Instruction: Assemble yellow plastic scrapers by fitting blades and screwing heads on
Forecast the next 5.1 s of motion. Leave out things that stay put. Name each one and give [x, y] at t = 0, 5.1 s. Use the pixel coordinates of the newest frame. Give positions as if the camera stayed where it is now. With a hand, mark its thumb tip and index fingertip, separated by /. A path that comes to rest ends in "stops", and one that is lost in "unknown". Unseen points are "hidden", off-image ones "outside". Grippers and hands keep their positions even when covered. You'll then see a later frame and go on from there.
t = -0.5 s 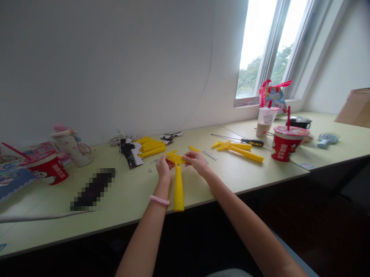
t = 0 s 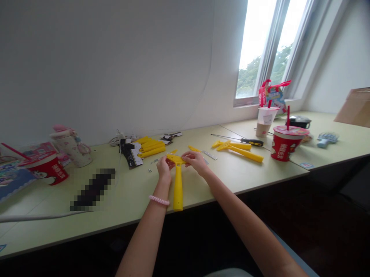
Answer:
left hand: [167, 157]/[170, 157] [188, 163]/[188, 163]
right hand: [182, 158]/[182, 158] [171, 152]/[171, 152]

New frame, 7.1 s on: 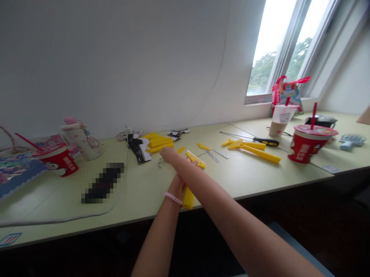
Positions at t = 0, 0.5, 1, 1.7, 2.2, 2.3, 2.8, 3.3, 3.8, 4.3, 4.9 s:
yellow plastic scraper: hidden hidden [190, 183] [190, 179] [190, 180] [191, 180] [193, 181] [195, 159] [196, 157] [177, 172] [168, 163]

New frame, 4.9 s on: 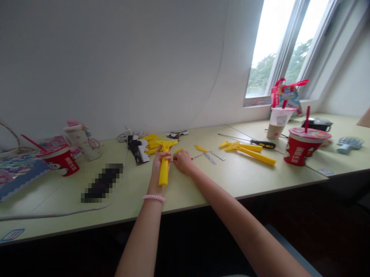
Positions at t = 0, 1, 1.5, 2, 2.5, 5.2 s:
yellow plastic scraper: [165, 164] [170, 170] [162, 165] [164, 166] [170, 170] [170, 170]
small thin screwdriver: [197, 157] [197, 157] [197, 157] [197, 157] hidden [191, 150]
left hand: [168, 153]/[163, 142] [180, 162]/[178, 148] [164, 155]/[159, 148] [167, 156]/[163, 147] [179, 163]/[180, 149] [178, 164]/[175, 153]
right hand: [175, 160]/[174, 162] [186, 153]/[187, 153] [176, 157]/[174, 158] [175, 158]/[174, 161] [180, 149]/[179, 150] [197, 144]/[197, 141]

